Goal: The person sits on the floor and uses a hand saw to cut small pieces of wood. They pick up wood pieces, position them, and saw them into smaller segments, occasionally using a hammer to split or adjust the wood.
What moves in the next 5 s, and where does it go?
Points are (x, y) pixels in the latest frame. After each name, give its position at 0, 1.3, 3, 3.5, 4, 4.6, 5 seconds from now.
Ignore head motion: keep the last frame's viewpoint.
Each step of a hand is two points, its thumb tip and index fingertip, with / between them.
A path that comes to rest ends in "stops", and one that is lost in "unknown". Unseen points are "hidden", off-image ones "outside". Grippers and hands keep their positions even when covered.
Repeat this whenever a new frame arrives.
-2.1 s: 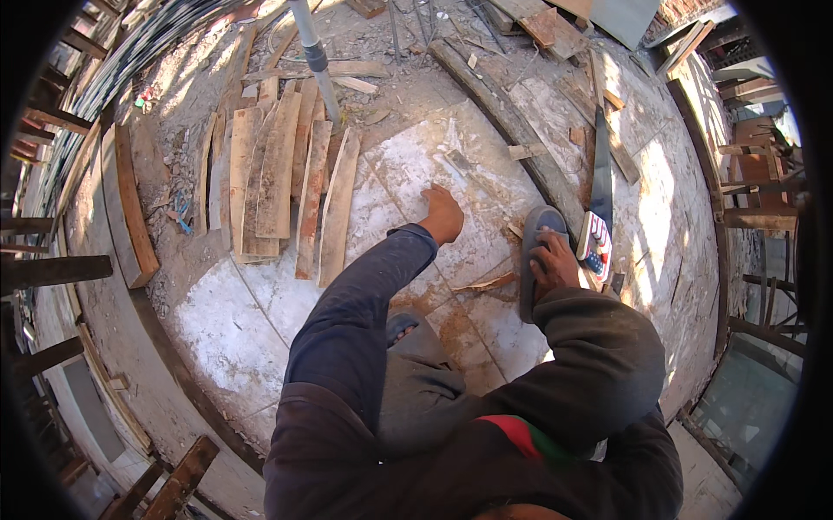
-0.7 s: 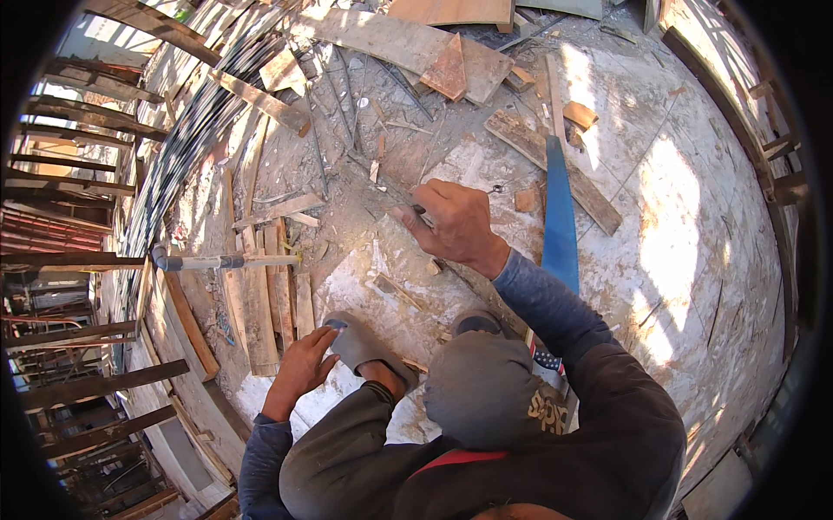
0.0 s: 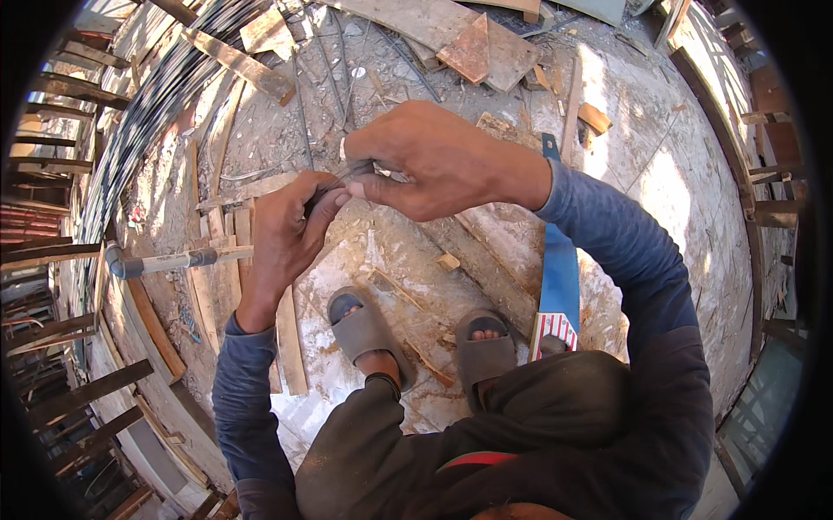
triangular reddish plywood offcut: (469, 52) (469, 52) (469, 52) (481, 49) (455, 77) (408, 134) hidden
left hand: (353, 193)/(337, 181) (196, 190)/(213, 187) (246, 263)/(246, 220) (384, 283)/(374, 260) (413, 335)/(407, 315) (401, 338)/(396, 320) (402, 340)/(398, 320)
right hand: (366, 197)/(376, 171) (483, 90)/(483, 116) unknown

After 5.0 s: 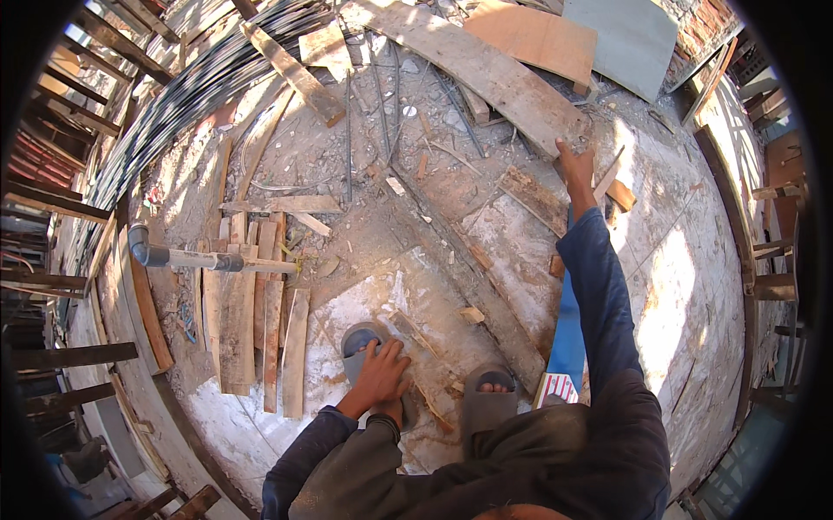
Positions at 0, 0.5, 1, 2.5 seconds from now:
wide wooden plank with green paint patch: (475, 65) (478, 62) (437, 45) (413, 169)
right hand: (558, 138)/(582, 143) (549, 131)/(550, 138) (500, 126)/(510, 111) (462, 190)/(444, 169)

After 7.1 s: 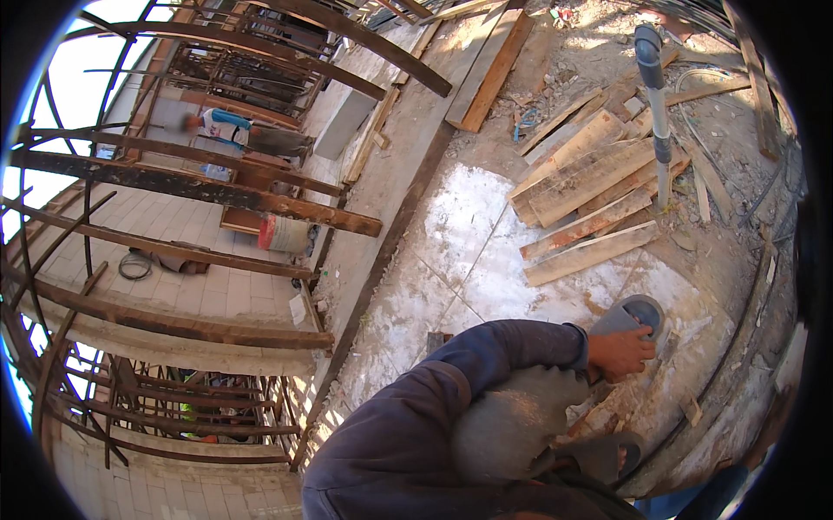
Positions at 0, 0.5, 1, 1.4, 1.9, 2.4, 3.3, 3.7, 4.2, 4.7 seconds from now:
hatchet with wooden handle: hidden hidden hidden hidden hidden hidden outside outside outside (724, 413)
left hand: (620, 377)/(630, 369) (621, 377)/(632, 369) (626, 378)/(631, 369) (616, 375)/(629, 364) (615, 376)/(630, 363) (718, 341)/(743, 322) (740, 320)/(750, 320) (731, 337)/(745, 335) (739, 316)/(737, 296) (741, 322)/(738, 307)

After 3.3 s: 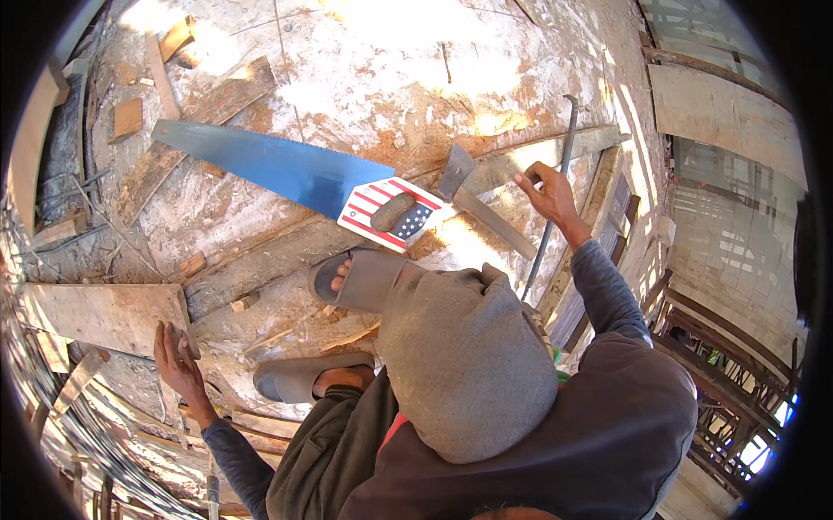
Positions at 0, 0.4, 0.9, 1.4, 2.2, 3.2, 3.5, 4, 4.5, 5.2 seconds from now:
wide wooden plank with green paint patch: (98, 316) (95, 329) (109, 334) (115, 324) (118, 313) (123, 298) (123, 299) (123, 299) (104, 320) (85, 314)
hatchet with wooden handle: (479, 208) (472, 185) (278, 133) (202, 289) (165, 240) (177, 244) (204, 249) (179, 204) (289, 66) (351, 68)
left hand: (178, 336)/(167, 323) (190, 323)/(174, 314) (178, 331)/(176, 329) (177, 311)/(178, 308) (184, 294)/(192, 302) (188, 277)/(195, 293) (188, 278)/(196, 294) (191, 280)/(198, 298) (181, 298)/(159, 277) (167, 287)/(155, 240)
right hand: (515, 181)/(526, 177) (490, 222)/(489, 204) (323, 155)/(302, 120) (188, 255)/(182, 261) (205, 244)/(196, 216) (213, 236)/(198, 210) (230, 234)/(214, 207) (212, 207)/(219, 176) (289, 84)/(303, 75) (353, 79)/(368, 61)

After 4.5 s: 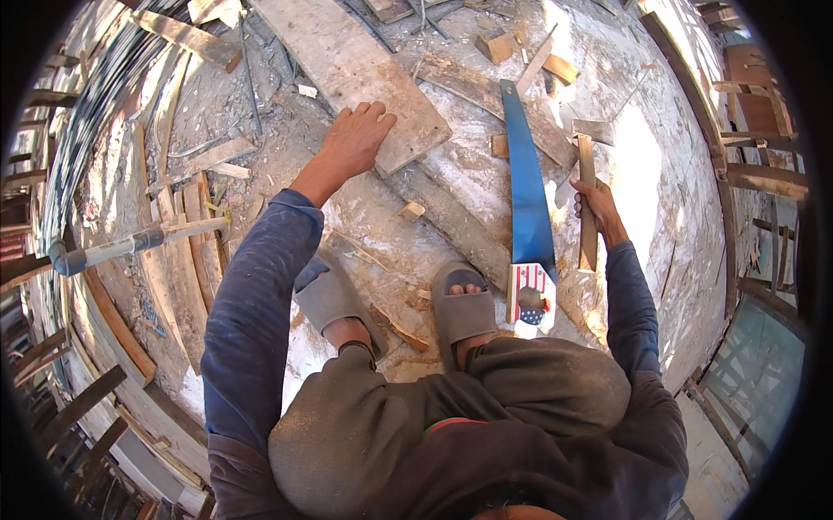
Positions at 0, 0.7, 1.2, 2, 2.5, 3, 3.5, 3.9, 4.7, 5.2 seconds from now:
wide wooden plank with green paint patch: (336, 58) (334, 34) (317, 64) (317, 65) (321, 77) (330, 84) (333, 90) (332, 89) (316, 75) (313, 74)
hatchet with wooden handle: (587, 175) (586, 211) (588, 213) (591, 187) stops
left hand: (372, 147)/(389, 119) (376, 129)/(420, 106) (353, 151)/(367, 140) (393, 191)/(382, 122) (397, 191)/(385, 125) (401, 195)/(388, 130) (406, 199)/(393, 135) (406, 201)/(397, 136) stops
right hand: (572, 180)/(578, 185) (578, 216)/(590, 219) (567, 170)/(576, 173) (393, 169)/(390, 150) (407, 162)/(409, 152) (411, 166)/(412, 158) (414, 167)/(419, 162) (414, 173)/(420, 166) (414, 176)/(423, 175) (407, 154)/(426, 158)

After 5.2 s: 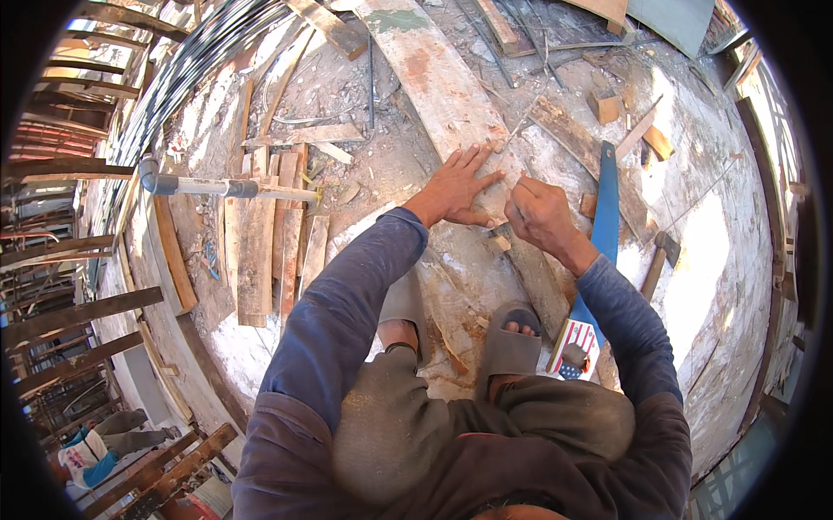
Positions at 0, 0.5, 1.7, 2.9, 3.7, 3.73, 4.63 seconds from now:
wide wooden plank with green paint patch: (436, 88) (445, 101) (441, 102) (441, 89) (505, 59) (508, 61) (288, 266)
left hand: (489, 228)/(502, 175) (480, 213)/(480, 168) (463, 269)/(463, 256) (429, 316)/(429, 285) (428, 314)/(424, 294) (428, 313)/(423, 292) (277, 319)/(298, 274)
right hand: (507, 190)/(523, 199) (577, 156)/(579, 151) (518, 193)/(537, 169) (518, 179)/(528, 172) (547, 164)/(527, 179) (551, 164)/(529, 179) (481, 187)/(495, 187)

